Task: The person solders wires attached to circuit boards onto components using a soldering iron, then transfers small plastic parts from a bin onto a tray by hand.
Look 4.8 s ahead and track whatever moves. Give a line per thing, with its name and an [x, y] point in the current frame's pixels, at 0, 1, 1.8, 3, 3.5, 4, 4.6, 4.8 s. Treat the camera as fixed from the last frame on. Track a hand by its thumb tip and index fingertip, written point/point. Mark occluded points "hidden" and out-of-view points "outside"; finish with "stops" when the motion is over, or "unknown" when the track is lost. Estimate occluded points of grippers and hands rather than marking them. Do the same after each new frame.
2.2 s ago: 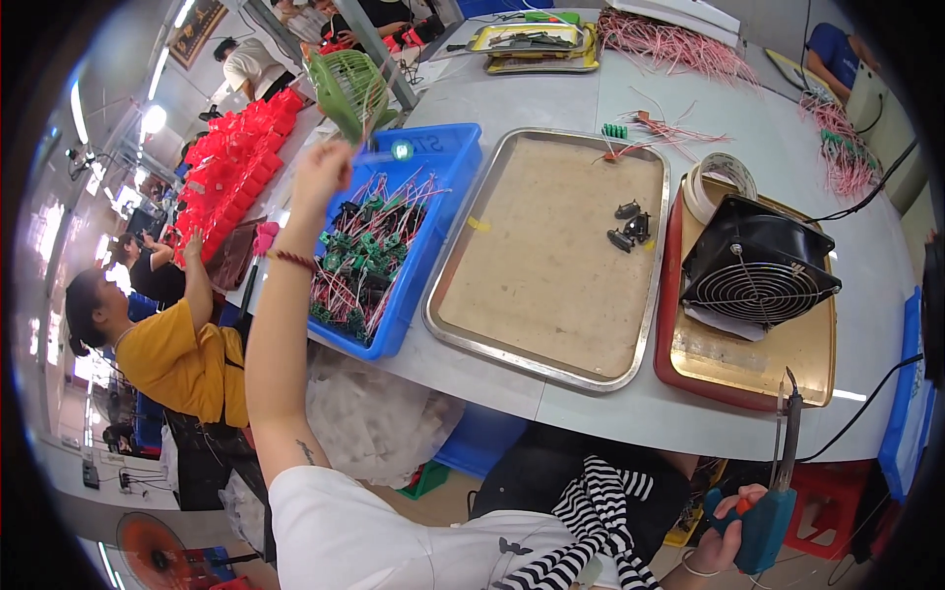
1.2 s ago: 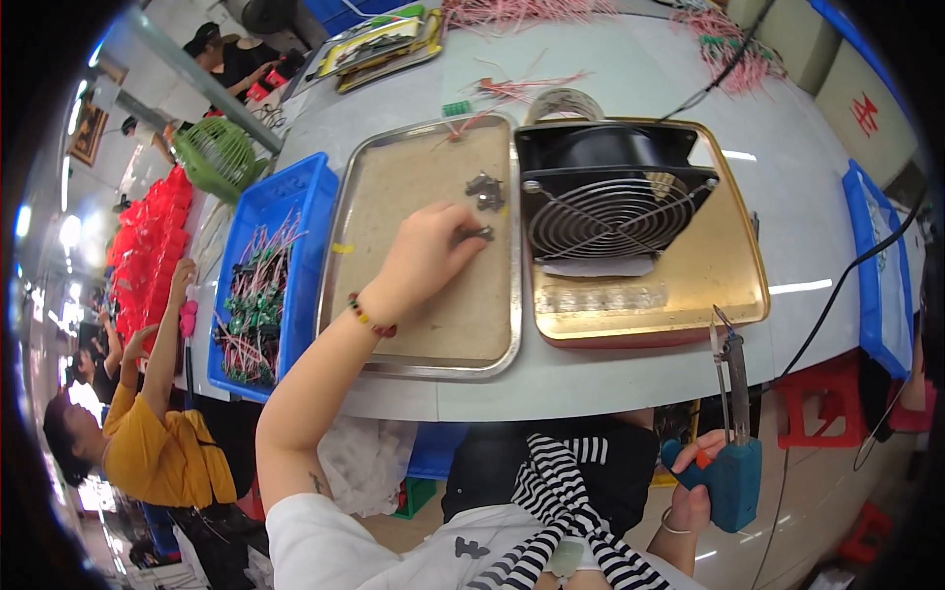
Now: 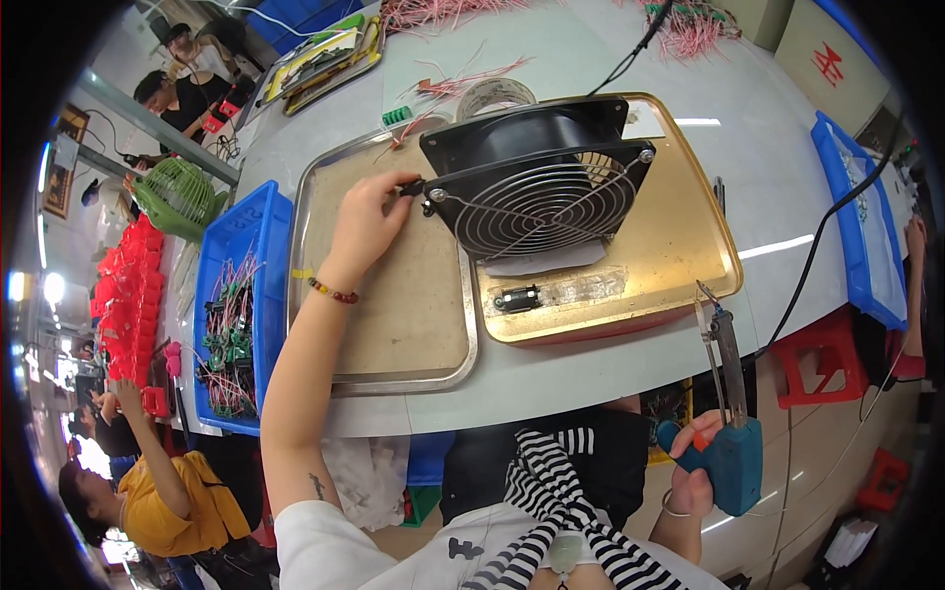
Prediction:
small black plastic component: [412, 187] [588, 283] [570, 288] stops
green circuit board with wires: [397, 136] [397, 136] [397, 136] [365, 341] [364, 349] [406, 332] [477, 318] [468, 300]
left hand: [405, 200]/[409, 183] [564, 298]/[566, 285] [367, 131]/[371, 104] [362, 326]/[361, 321] [409, 317]/[403, 299] [421, 318]/[426, 295] [515, 327]/[516, 319] [508, 303]/[504, 301]

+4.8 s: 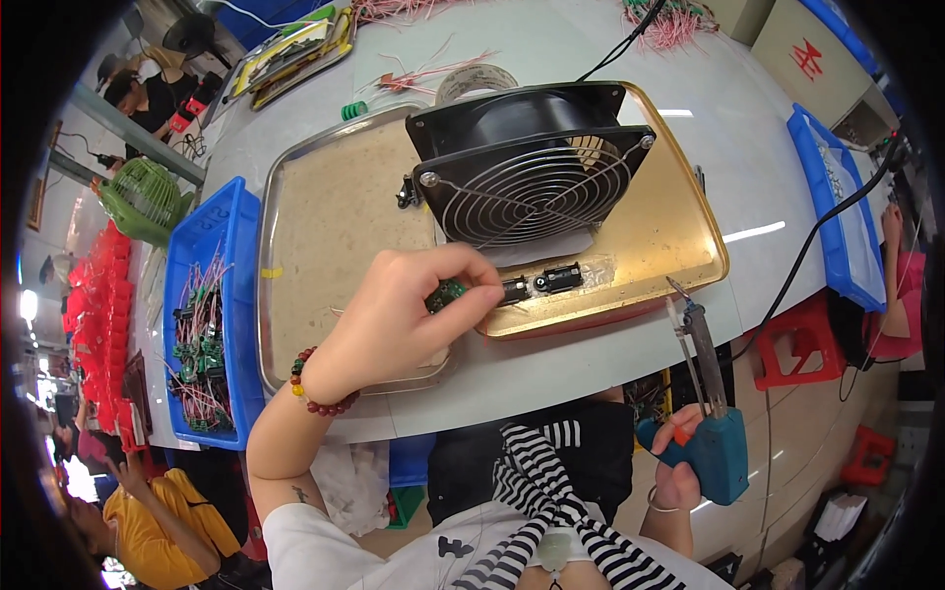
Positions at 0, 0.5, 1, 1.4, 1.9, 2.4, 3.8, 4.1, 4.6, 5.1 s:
teal soldering gun: [716, 412] [646, 420] [637, 427] [637, 426] [642, 423] [653, 428] [660, 417] [661, 417] [662, 416] [648, 418]
green circuit board with wires: [446, 295] [454, 297] [468, 302] [467, 302] [472, 298] [475, 298] [453, 274] [456, 263] [462, 245] [451, 262]
left hand: [488, 297]/[484, 295] [492, 289]/[478, 286] [493, 287]/[480, 283] [492, 289]/[479, 288] [494, 286]/[482, 280] [495, 288]/[483, 282] [440, 306]/[466, 283] [440, 305]/[478, 276] [437, 293]/[470, 272] [463, 304]/[463, 294]
right hand: [679, 470]/[688, 419] [607, 469]/[620, 426] [593, 476]/[609, 438] [594, 474]/[604, 446] [596, 477]/[602, 450] [609, 484]/[621, 429] [618, 474]/[627, 419] [618, 475]/[626, 418] [621, 477]/[628, 417] [612, 468]/[617, 427]

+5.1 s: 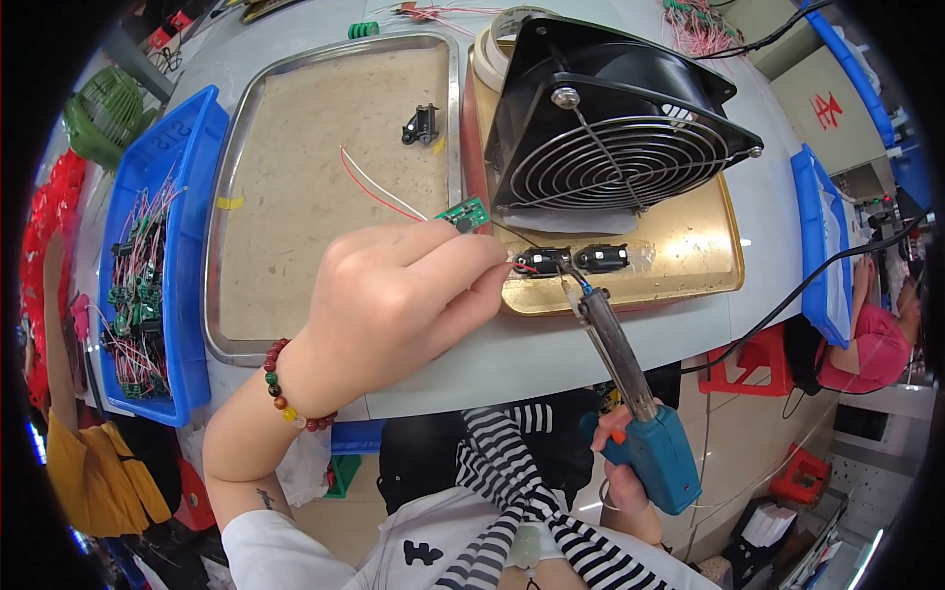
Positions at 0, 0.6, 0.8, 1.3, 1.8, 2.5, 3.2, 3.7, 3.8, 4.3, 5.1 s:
teal soldering gun: [647, 414] [633, 411] [633, 412] [644, 422] [651, 418] [677, 406] [683, 389] [678, 385] [678, 385] [680, 387] [710, 408]
small black plastic component: [543, 263] [543, 263] [543, 263] [543, 263] [543, 263] [543, 263] [148, 133] [116, 173] [114, 171] hidden hidden
green circuit board with wires: [465, 215] [469, 214] [469, 217] [471, 218] [470, 221] [465, 241] [170, 237] [134, 163] [128, 152] hidden hidden
left hand: [482, 269]/[490, 257] [479, 267]/[488, 258] [481, 268]/[490, 260] [484, 270]/[493, 264] [488, 276]/[493, 267] [497, 264]/[448, 244] [108, 143]/[113, 158] [85, 164]/[95, 166] [83, 171]/[94, 173] [116, 276]/[116, 304] [346, 155]/[352, 111]
right hand: [609, 464]/[612, 420] [599, 459]/[611, 424] [595, 466]/[612, 426] [602, 468]/[614, 431] [616, 465]/[620, 426] [647, 466]/[654, 410] [651, 445]/[654, 395] [643, 441]/[648, 392] [643, 441]/[648, 391] [646, 444]/[649, 395] [658, 455]/[676, 408]

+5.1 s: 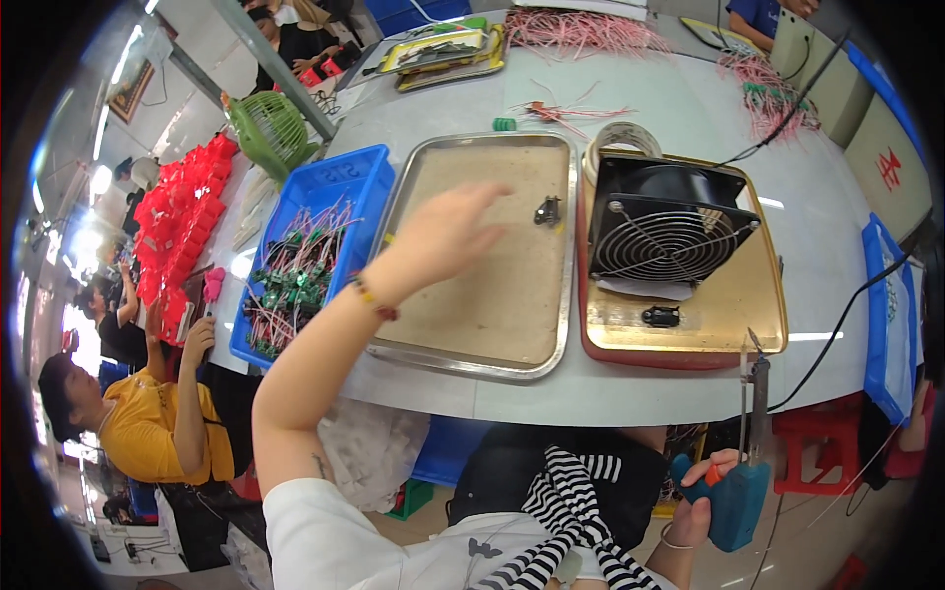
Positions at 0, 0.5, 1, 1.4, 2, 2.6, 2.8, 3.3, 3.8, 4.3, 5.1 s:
teal soldering gun: [752, 463] [755, 463] [750, 455] [747, 453] [742, 453] [750, 444] [761, 447] [772, 408] [770, 426] [764, 426] [752, 449]
green circuit board with wires: hidden [502, 129] [503, 128] [490, 126] [469, 101] [448, 338] [457, 338] [475, 344] [465, 277] [420, 294] [405, 239]
left hand: [493, 226]/[499, 194] [492, 131]/[498, 121] [501, 127]/[498, 130] [493, 118]/[489, 124] [476, 82]/[477, 91] [448, 278]/[443, 267] [455, 282]/[472, 261] [478, 288]/[481, 281] [445, 224]/[450, 205] [409, 202]/[399, 152] [401, 226]/[408, 205]
right hand: [698, 499]/[724, 464] [717, 501]/[735, 463] [711, 493]/[730, 456] [707, 490]/[726, 455] [705, 492]/[725, 455] [702, 489]/[721, 448] [721, 490]/[740, 455] [727, 451]/[739, 428] [736, 476]/[748, 458] [748, 459]/[774, 455] [710, 490]/[729, 449]

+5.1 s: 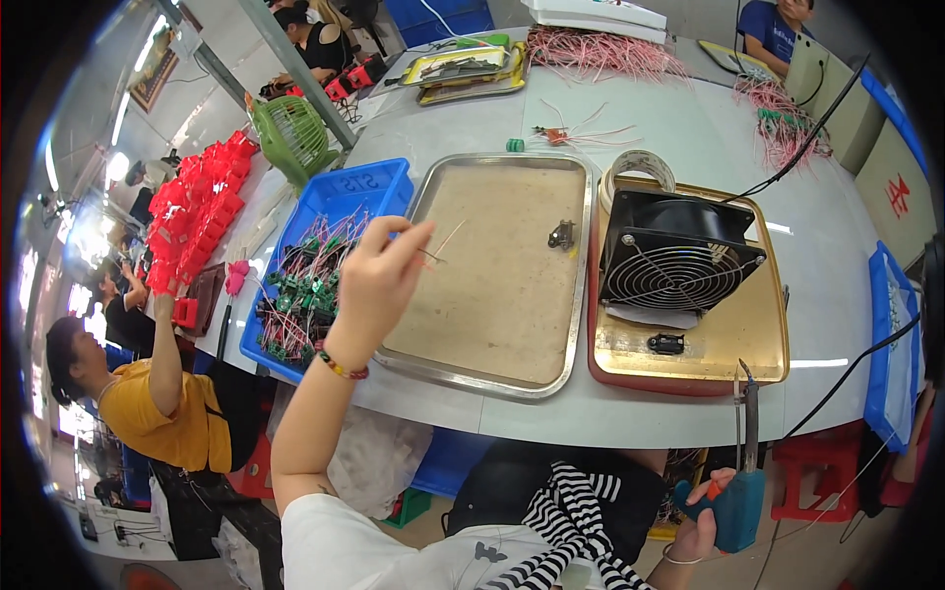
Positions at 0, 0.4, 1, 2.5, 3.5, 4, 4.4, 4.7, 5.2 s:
teal soldering gun: [747, 471] [744, 475] [742, 483] [702, 480] [708, 476] [715, 481] [709, 474] [716, 480] [718, 480]
green circuit board with wires: [418, 254] [496, 344] [596, 344] [618, 343] stops
left hand: [414, 240]/[422, 220] [502, 347]/[519, 316] [620, 367]/[609, 365] [642, 340]/[635, 340] stops
right hand: [704, 510]/[725, 470] [699, 513]/[721, 475] [702, 521]/[720, 485] [662, 507]/[667, 497] [665, 511]/[680, 479] [668, 516]/[690, 475] [665, 514]/[684, 473] [666, 517]/[689, 475] [668, 519]/[693, 476]

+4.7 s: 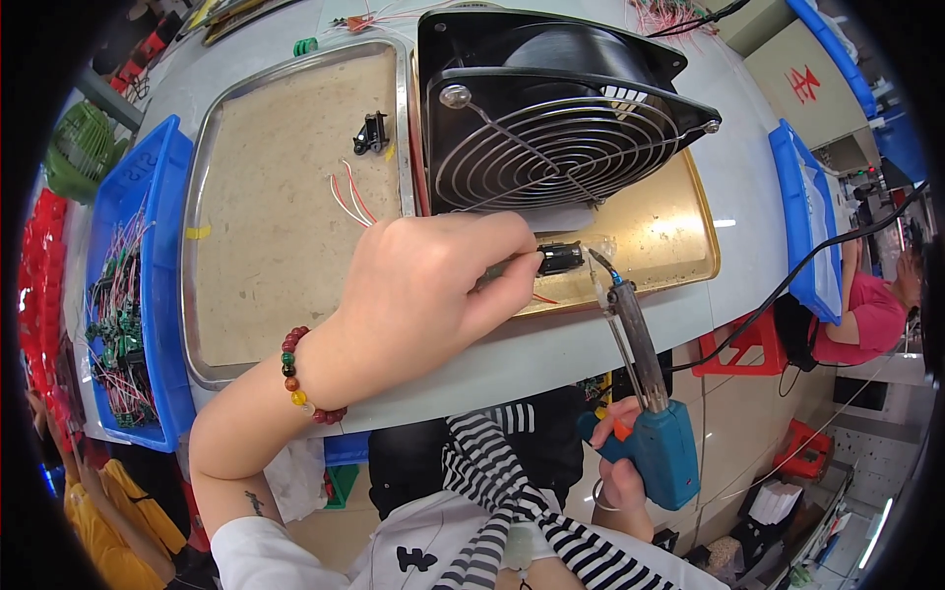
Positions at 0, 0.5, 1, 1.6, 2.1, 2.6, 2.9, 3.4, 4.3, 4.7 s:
teal soldering gun: [659, 406] [661, 406] [669, 406] [661, 408] [642, 411] [636, 408] [636, 406] [639, 403] [658, 423] [659, 422]
green circuit board with wires: [490, 274] [493, 274] [503, 267] [483, 229] [491, 216] [497, 219] [498, 218] [500, 216] [500, 216] [470, 227]
left hand: [512, 263]/[507, 262] [517, 262]/[511, 260] [500, 303]/[515, 279] [489, 285]/[510, 264] [484, 267]/[500, 258] [480, 270]/[499, 257] [482, 270]/[501, 257] [485, 269]/[504, 256] [486, 279]/[503, 259] [492, 278]/[487, 261]
right hand: [613, 465]/[621, 401] [617, 468]/[627, 402] [625, 468]/[636, 399] [621, 465]/[626, 408] [605, 454]/[612, 424] [597, 454]/[614, 419] [597, 454]/[614, 422] [600, 449]/[603, 435] [617, 467]/[622, 423] [618, 465]/[624, 423]

